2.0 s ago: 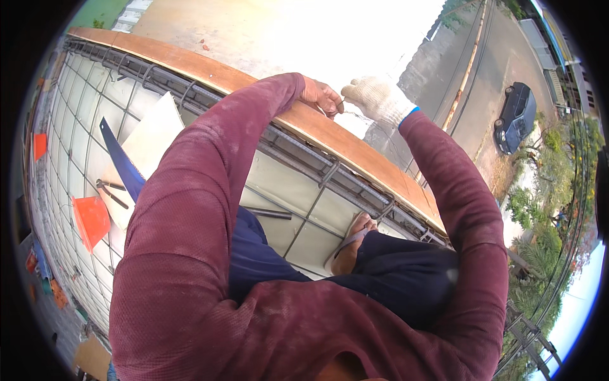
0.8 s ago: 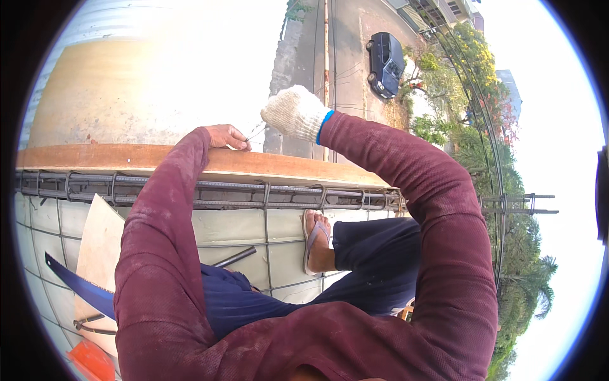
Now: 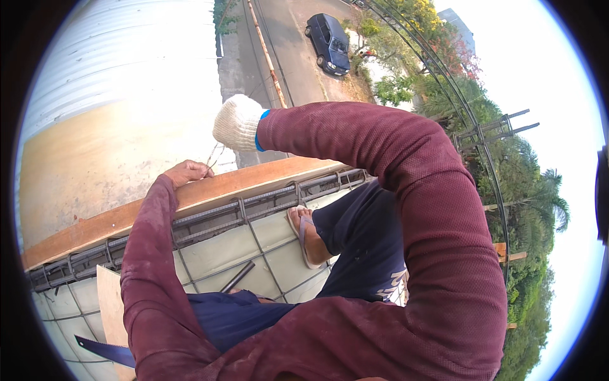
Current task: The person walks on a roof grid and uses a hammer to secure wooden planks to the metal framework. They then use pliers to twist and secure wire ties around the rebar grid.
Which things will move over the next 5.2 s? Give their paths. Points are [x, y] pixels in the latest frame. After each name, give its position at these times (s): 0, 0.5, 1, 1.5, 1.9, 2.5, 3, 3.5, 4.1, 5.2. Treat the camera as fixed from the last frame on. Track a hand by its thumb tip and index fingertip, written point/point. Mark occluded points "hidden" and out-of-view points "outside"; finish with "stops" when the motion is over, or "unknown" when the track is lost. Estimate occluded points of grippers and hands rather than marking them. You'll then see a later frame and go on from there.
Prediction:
thin tie wire: [215, 155] [219, 182] [221, 168] [217, 211] [216, 222] [212, 239] [209, 241] [215, 241] [203, 231] [202, 238]
left hand: [208, 173]/[209, 178] [211, 177]/[215, 178] [206, 172]/[210, 175] [211, 170]/[215, 163] [212, 238]/[210, 249] [213, 242]/[217, 243] [198, 244]/[201, 244] [215, 246]/[216, 245] [202, 218]/[197, 222] [201, 220]/[200, 224]
right hand: [234, 137]/[236, 135] [233, 187]/[235, 184] [232, 166]/[230, 163] [226, 237]/[226, 245] [223, 240]/[223, 252] [219, 243]/[221, 256] [219, 237]/[211, 242] [214, 237]/[208, 239] [211, 247]/[220, 248] [199, 231]/[198, 234]

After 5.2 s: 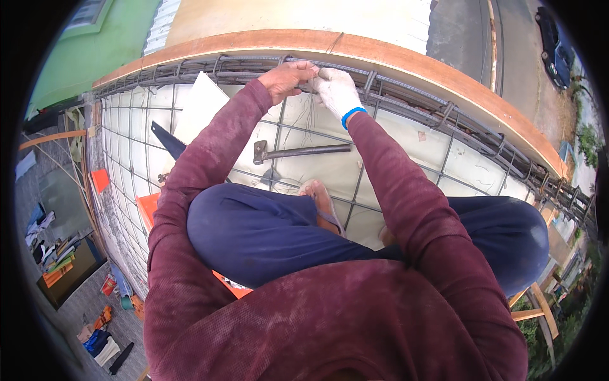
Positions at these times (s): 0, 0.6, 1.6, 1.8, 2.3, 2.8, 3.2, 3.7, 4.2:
thin tie wire: [313, 88] [330, 78] [321, 80] [322, 83] [320, 81] [322, 85] [317, 90] [323, 95] [324, 103]
left hand: [319, 69]/[318, 74] [322, 74]/[315, 75] [320, 79]/[316, 81] [322, 77]/[318, 83] [333, 110]/[328, 99] [307, 92]/[306, 99] [320, 100]/[320, 111] [321, 98]/[315, 98] [316, 101]/[321, 108]
right hand: [313, 79]/[313, 84] [325, 63]/[320, 72] [333, 71]/[321, 68] [325, 72]/[321, 76] [322, 76]/[312, 77] [315, 73]/[307, 77] [308, 86]/[307, 88] [326, 88]/[322, 95] [324, 94]/[322, 98]

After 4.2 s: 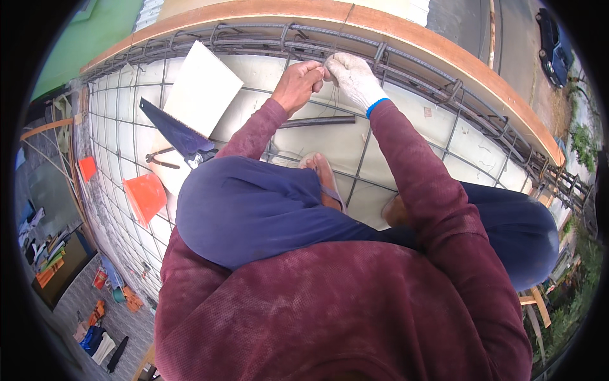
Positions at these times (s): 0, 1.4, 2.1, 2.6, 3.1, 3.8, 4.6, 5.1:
orange bucket of stones: [228, 272] [228, 272] [228, 272] [228, 272] [228, 272] [228, 272] [216, 268] [206, 294]
left hand: [322, 69]/[327, 77] [326, 74]/[330, 85] [325, 82]/[328, 79] [329, 94]/[333, 88] [249, 149]/[247, 136] [256, 282]/[262, 280] [188, 296]/[198, 292] [184, 317]/[192, 313]
right hand: [331, 63]/[327, 68] [332, 64]/[321, 63] [323, 72]/[330, 80] [334, 76]/[335, 80] [323, 79]/[348, 84] [321, 26]/[328, 12] outside/[354, 2] outside

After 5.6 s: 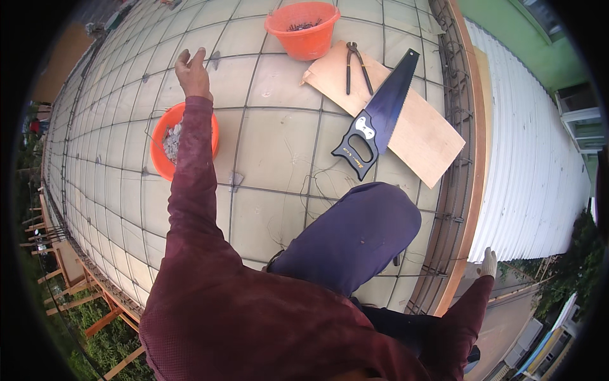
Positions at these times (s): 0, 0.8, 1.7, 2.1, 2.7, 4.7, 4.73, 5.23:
hatchet-style hammer: [397, 260] [397, 260] [397, 260] [397, 260] [391, 204] [412, 288] [412, 285] [407, 276]
orange bucket of nails: [303, 30] [287, 54] [284, 65] [290, 72] stops
metal nail: hidden hidden hidden hidden [314, 44] [427, 254] stops
left hand: [206, 48]/[192, 52] [280, 68]/[282, 68] [274, 62]/[274, 58] [275, 69]/[275, 66] [318, 35]/[318, 29] [422, 249]/[424, 247] stops
right hand: [494, 250]/[495, 253] [468, 306]/[468, 304] [454, 330]/[453, 327] [451, 351]/[451, 348] [392, 238]/[398, 227] [415, 289]/[409, 290] [414, 289]/[408, 290] [411, 284]/[403, 287]

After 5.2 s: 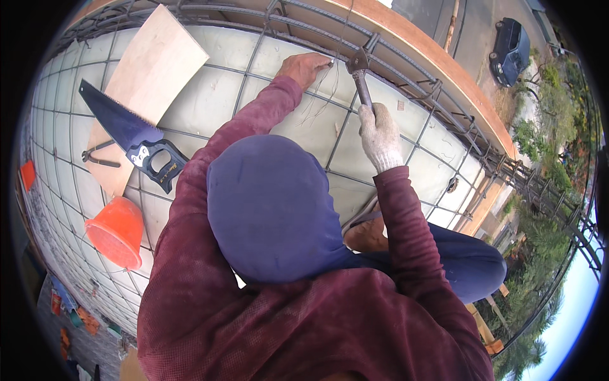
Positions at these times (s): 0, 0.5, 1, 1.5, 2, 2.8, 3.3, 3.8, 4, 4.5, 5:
hatchet-style hammer: [364, 90] [339, 73] [371, 90] [343, 77] [355, 74] [346, 79] [352, 72] [359, 85] [350, 75] [366, 80] [343, 90]
left hand: [322, 66]/[326, 61] [318, 64]/[321, 61] [316, 63]/[320, 59] [318, 63]/[323, 59] [320, 63]/[325, 58] [297, 97]/[305, 86] [292, 98]/[306, 87] [289, 84]/[294, 78] stops
right hand: [362, 107]/[367, 113] [343, 91]/[352, 95] [367, 108]/[366, 113] [348, 96]/[354, 97] [351, 97]/[357, 93] [349, 96]/[357, 96] [354, 90]/[360, 92] [350, 103]/[359, 100] [353, 96]/[359, 95] [359, 97]/[364, 94] [350, 105]/[361, 103]

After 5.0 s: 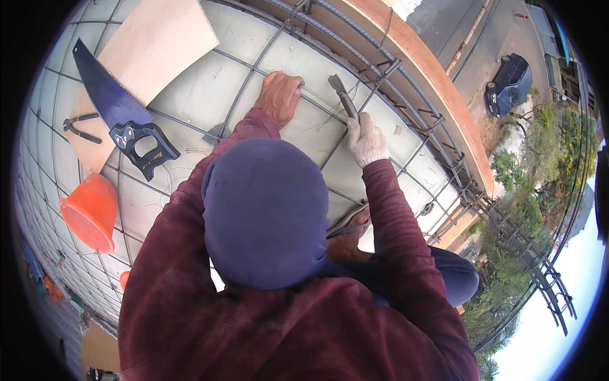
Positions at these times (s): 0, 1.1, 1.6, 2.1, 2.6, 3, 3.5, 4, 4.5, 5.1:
hatchet-style hammer: [347, 105] [334, 167] [332, 169] [332, 164] [337, 150] [346, 146] stops
left hand: [295, 90]/[301, 83] [304, 78]/[307, 72] [300, 78]/[306, 70] [303, 74]/[315, 58] [306, 56]/[310, 36] [305, 52]/[314, 38] [317, 57]/[319, 44] [322, 58]/[326, 47] [321, 63]/[325, 50] [93, 144]/[91, 125]
right hand: [350, 121]/[360, 120] [352, 171]/[355, 165] [349, 172]/[353, 166] [350, 171]/[353, 163] [342, 166]/[354, 163] [334, 77]/[342, 76] [339, 74]/[349, 80] [340, 71]/[348, 77] [334, 74]/[349, 76] [446, 106]/[442, 100]

